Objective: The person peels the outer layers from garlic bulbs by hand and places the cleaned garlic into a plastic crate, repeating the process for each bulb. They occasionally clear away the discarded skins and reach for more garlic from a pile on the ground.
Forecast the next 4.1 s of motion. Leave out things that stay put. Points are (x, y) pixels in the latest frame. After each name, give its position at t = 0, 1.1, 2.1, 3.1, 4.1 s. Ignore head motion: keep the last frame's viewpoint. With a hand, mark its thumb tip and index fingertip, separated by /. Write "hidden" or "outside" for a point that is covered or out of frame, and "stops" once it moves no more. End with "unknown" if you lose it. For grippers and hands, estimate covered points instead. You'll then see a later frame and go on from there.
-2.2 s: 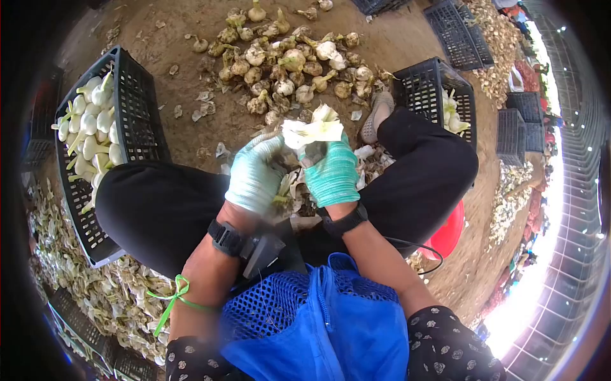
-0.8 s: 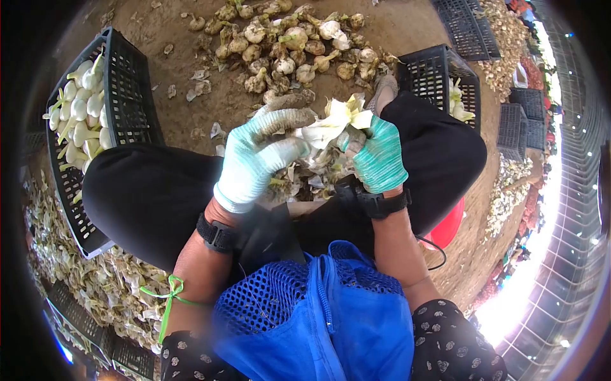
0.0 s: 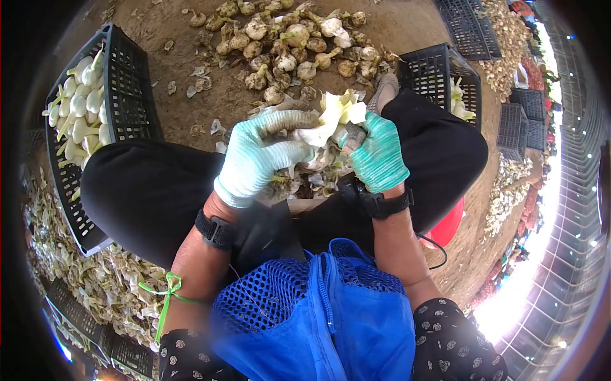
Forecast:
large garlic bulb with thick stem: (315, 135) (304, 132) (298, 147) (283, 167) (302, 121)
small knife with gray handle: (352, 136) (326, 146) (347, 166) (335, 148) (344, 142)
left hand: (309, 150)/(315, 121) (292, 121)/(296, 113) (264, 108)/(278, 107) (289, 123)/(301, 109) (284, 116)/(296, 95)
right hand: (343, 134)/(337, 114) (305, 140)/(331, 125) (329, 162)/(321, 145) (318, 150)/(317, 132) (331, 134)/(334, 117)

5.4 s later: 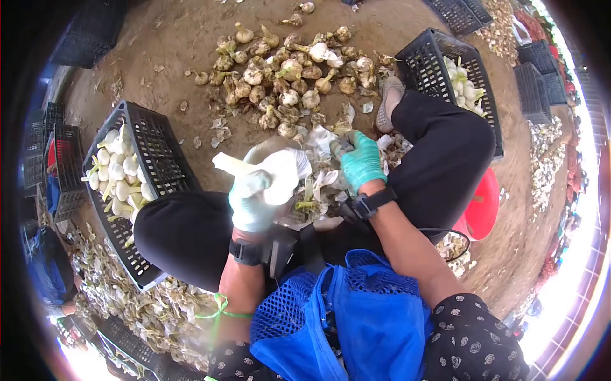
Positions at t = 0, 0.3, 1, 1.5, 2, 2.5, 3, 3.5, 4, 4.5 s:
large garlic bulb with thick stem: (278, 175) (277, 172) (266, 167) (256, 172) (135, 248) hidden hidden hidden hidden hidden
round garlic bulb: hidden hidden hidden hidden hidden hidden hidden hidden (319, 135) (308, 157)
small knife with gray handle: (343, 147) (331, 161) (336, 145) (299, 175) (309, 173) (307, 164) (320, 146) (315, 138) (339, 132) (345, 157)
left hand: (264, 178)/(281, 138) (253, 180)/(278, 134) (231, 154)/(270, 140) (235, 157)/(250, 144) (130, 245)/(122, 246) (144, 117)/(144, 111) (258, 114)/(242, 111) (264, 79)/(261, 66) (330, 143)/(320, 110) (321, 179)/(314, 138)
right hand: (339, 149)/(333, 139) (311, 160)/(312, 140) (323, 142)/(324, 132) (284, 178)/(282, 165) (307, 170)/(295, 164) (309, 159)/(298, 149) (316, 147)/(310, 138) (312, 137)/(306, 129) (329, 132)/(335, 123) (333, 154)/(334, 152)

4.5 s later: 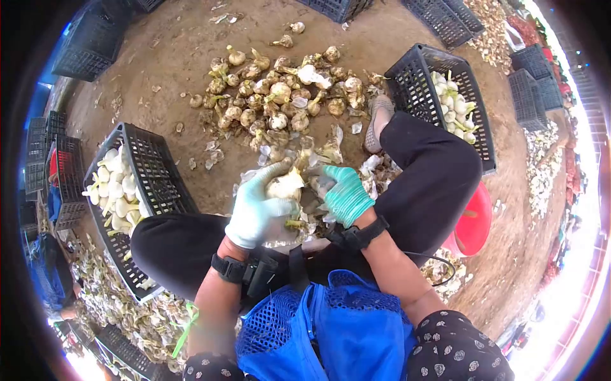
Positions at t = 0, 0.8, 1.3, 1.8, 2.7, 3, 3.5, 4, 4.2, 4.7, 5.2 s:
round garlic bulb: (285, 187) (267, 176) (272, 187) (277, 182) (191, 177) hidden hidden hidden hidden hidden hidden
garlic bulb with thin stem: hidden hidden hidden hidden hidden hidden hidden (297, 180) (286, 188) (280, 189) (279, 188)
small knife with gray handle: (324, 184) (310, 188) (324, 175) (310, 188) (293, 200) (288, 203) (301, 184) (318, 171) (311, 177) (306, 183) (307, 184)
left hand: (296, 207)/(291, 168) (251, 172)/(270, 163) (275, 200)/(275, 168) (280, 202)/(277, 162) (166, 175)/(179, 161) (191, 145)/(205, 134) (281, 154)/(270, 158) (307, 196)/(297, 155) (303, 205)/(288, 170) (290, 204)/(274, 171) (281, 200)/(274, 170)
right hand: (312, 181)/(313, 179) (301, 184)/(303, 186) (325, 173)/(320, 167) (303, 191)/(296, 171) (277, 226)/(273, 220) (284, 203)/(291, 198) (304, 180)/(302, 176) (309, 170)/(312, 170) (306, 182)/(307, 175) (295, 181)/(301, 172) (298, 184)/(301, 171)

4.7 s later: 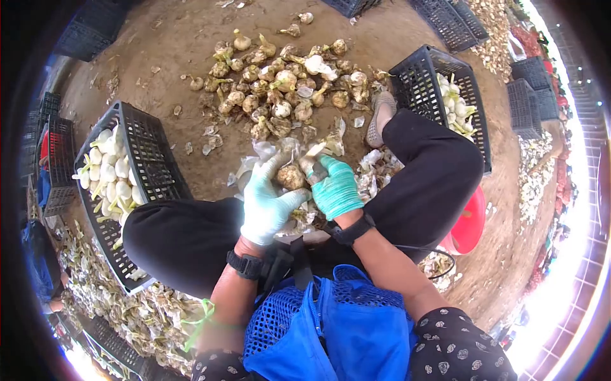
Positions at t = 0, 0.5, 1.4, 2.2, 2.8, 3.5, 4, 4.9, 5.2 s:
small knife with gray handle: (317, 171) (317, 173) (315, 179) (319, 176) (330, 178) (322, 180) (329, 182) (336, 181) (325, 180)
left hand: (302, 192)/(286, 156) (295, 187)/(287, 156) (271, 168)/(286, 157) (279, 177)/(293, 165) (268, 165)/(288, 157) (298, 194)/(292, 158) (294, 190)/(295, 155) (298, 200)/(297, 160) (292, 200)/(293, 163)
right hand: (306, 169)/(311, 161) (308, 172)/(311, 160) (305, 176)/(310, 167) (312, 172)/(316, 168) (315, 177)/(313, 171) (307, 176)/(304, 164) (319, 176)/(314, 165) (317, 179)/(314, 169) (317, 176)/(320, 170)

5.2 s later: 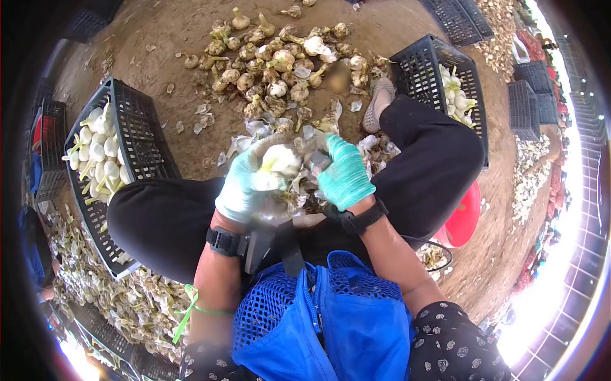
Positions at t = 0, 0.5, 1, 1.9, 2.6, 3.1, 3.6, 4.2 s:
left hand: (283, 178)/(287, 140) (285, 178)/(292, 143) (285, 170)/(282, 129) (275, 169)/(288, 140) (261, 150)/(277, 139) (267, 149)/(280, 141) (252, 142)/(270, 137) (256, 140)/(265, 136)
right hand: (311, 154)/(314, 149) (305, 159)/(305, 149) (308, 158)/(315, 148) (309, 157)/(310, 147) (307, 147)/(306, 141) (308, 160)/(309, 150) (319, 150)/(312, 143) (300, 144)/(299, 137)

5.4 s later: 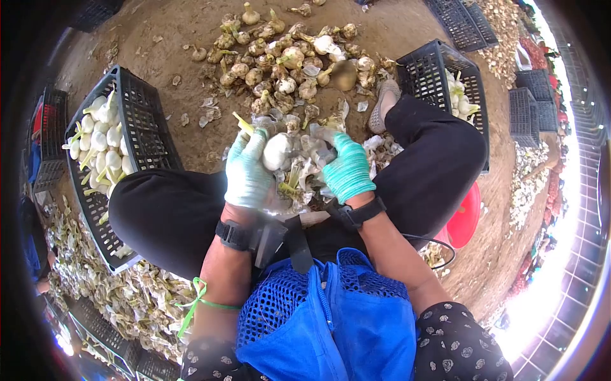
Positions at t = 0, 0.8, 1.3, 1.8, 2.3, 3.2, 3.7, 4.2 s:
garlic bulb with thin stem: (278, 152) (274, 160) (277, 161) (276, 163) (273, 161) (251, 163) (247, 168) (242, 168)
small knife with gray handle: (325, 155) (310, 156) (314, 160) (311, 159) (323, 162) (280, 179) (289, 167) (282, 171)
left hand: (261, 130)/(269, 124) (254, 128)/(269, 128) (254, 129)/(269, 136) (251, 130)/(268, 141) (242, 125)/(274, 131) (217, 129)/(247, 142) (213, 127)/(234, 143) (202, 133)/(223, 149)
right hand: (314, 149)/(318, 139) (294, 149)/(294, 142) (303, 162)/(301, 151) (299, 159)/(300, 151) (310, 162)/(310, 139) (273, 179)/(278, 156) (270, 159)/(274, 156) (269, 167)/(278, 160)

